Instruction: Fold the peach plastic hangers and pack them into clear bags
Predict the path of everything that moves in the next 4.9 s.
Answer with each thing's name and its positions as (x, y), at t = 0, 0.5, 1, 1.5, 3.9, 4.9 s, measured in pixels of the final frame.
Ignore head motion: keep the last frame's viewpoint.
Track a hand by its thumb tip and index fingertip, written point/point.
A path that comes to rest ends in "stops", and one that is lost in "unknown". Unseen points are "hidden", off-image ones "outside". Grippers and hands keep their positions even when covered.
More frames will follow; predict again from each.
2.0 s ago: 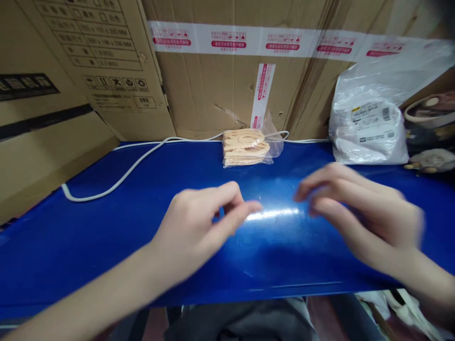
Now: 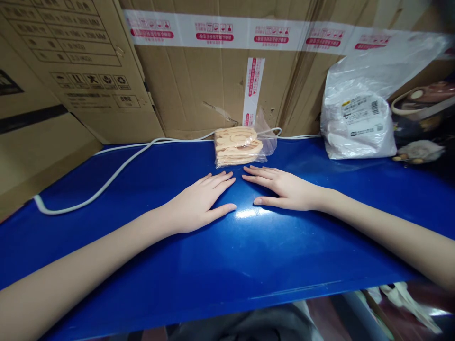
clear plastic bag: (243, 142) (243, 142) (246, 142) (248, 138) (370, 175) (370, 175)
clear plastic bag: hidden hidden hidden hidden (240, 149) (240, 178)
bunch of peach hangers: (237, 142) (237, 142) (239, 144) (244, 140) (250, 221) (250, 221)
bunch of peach hangers: hidden hidden hidden hidden (237, 149) (233, 178)
left hand: (237, 206)/(236, 179) (236, 192)/(239, 171) unknown
right hand: (254, 205)/(242, 178) (254, 200)/(240, 178) (261, 132)/(263, 132) (256, 129)/(248, 138) (359, 169)/(351, 149) (255, 151)/(248, 156)

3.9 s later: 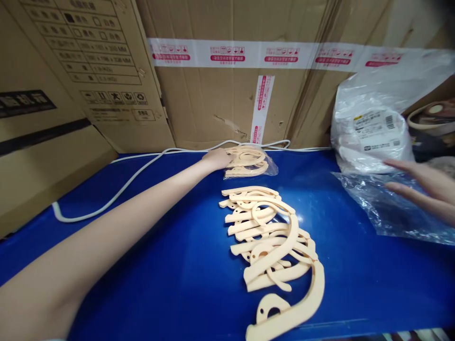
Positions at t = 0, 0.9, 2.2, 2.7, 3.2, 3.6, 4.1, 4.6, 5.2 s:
clear plastic bag: (249, 161) (249, 194) (321, 176) (350, 158) stops
bunch of peach hangers: (246, 161) (243, 193) (250, 236) stops
peach folding hanger: hidden hidden hidden (231, 222) (217, 191) (251, 142) (288, 132) (265, 127) (239, 130)
small peach hanger clip: hidden hidden hidden hidden hidden (220, 122) (229, 137) hidden hidden
left hand: (239, 155)/(233, 157) (222, 188)/(221, 167) (274, 173)/(266, 161) (200, 224)/(210, 188) (198, 164)/(193, 170) (233, 97)/(232, 104) (230, 123)/(226, 134) (241, 117)/(249, 140) (237, 140)/(248, 132)
right hand: (380, 189)/(369, 167) (268, 170)/(260, 174) (345, 176)/(339, 145) unknown

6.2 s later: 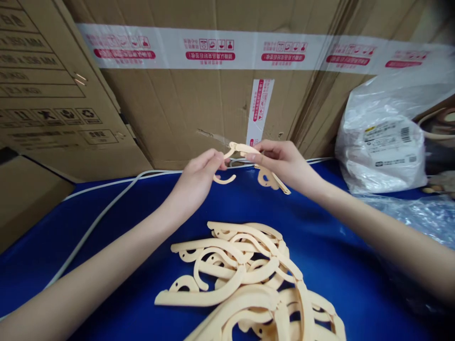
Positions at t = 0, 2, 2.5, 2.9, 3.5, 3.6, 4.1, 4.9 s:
peach folding hanger: (236, 154) (236, 182) stops
peach folding hanger: (217, 273) (217, 273) (217, 273) (217, 273) (266, 207) (280, 195) (336, 165) (245, 164)
small peach hanger clip: (267, 178) hidden (205, 182) (202, 186) (202, 186) (202, 186) (202, 186) hidden
curved peach hanger arm: hidden (275, 135) (282, 178) (271, 183) stops
small peach hanger clip: hidden hidden hidden hidden (221, 180) (238, 168) (211, 177) hidden
right hand: (242, 156)/(247, 166) (273, 139)/(270, 145) (291, 184)/(286, 185) (288, 181)/(275, 184) (227, 159)/(227, 160) (242, 143)/(246, 150) (279, 137)/(270, 146) (268, 160)/(267, 157)

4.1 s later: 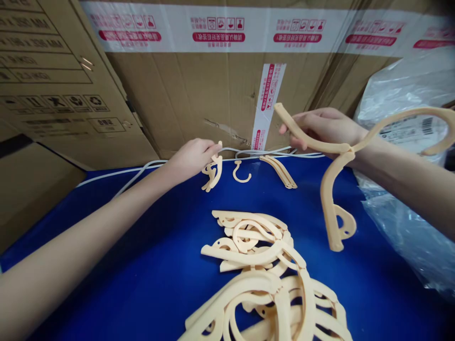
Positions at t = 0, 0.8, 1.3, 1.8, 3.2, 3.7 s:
peach folding hanger: (348, 153) (252, 153) (247, 154) hidden (241, 167) (248, 149)
curved peach hanger arm: hidden hidden (274, 150) (289, 167) (279, 181) (279, 181)
left hand: (222, 146)/(212, 160) (260, 175)/(264, 156) (251, 175)/(257, 166) unknown
right hand: (288, 125)/(279, 134) (275, 149)/(275, 147) (268, 149)/(271, 166) (281, 155)/(287, 161) (243, 158)/(248, 172) (261, 141)/(260, 142)

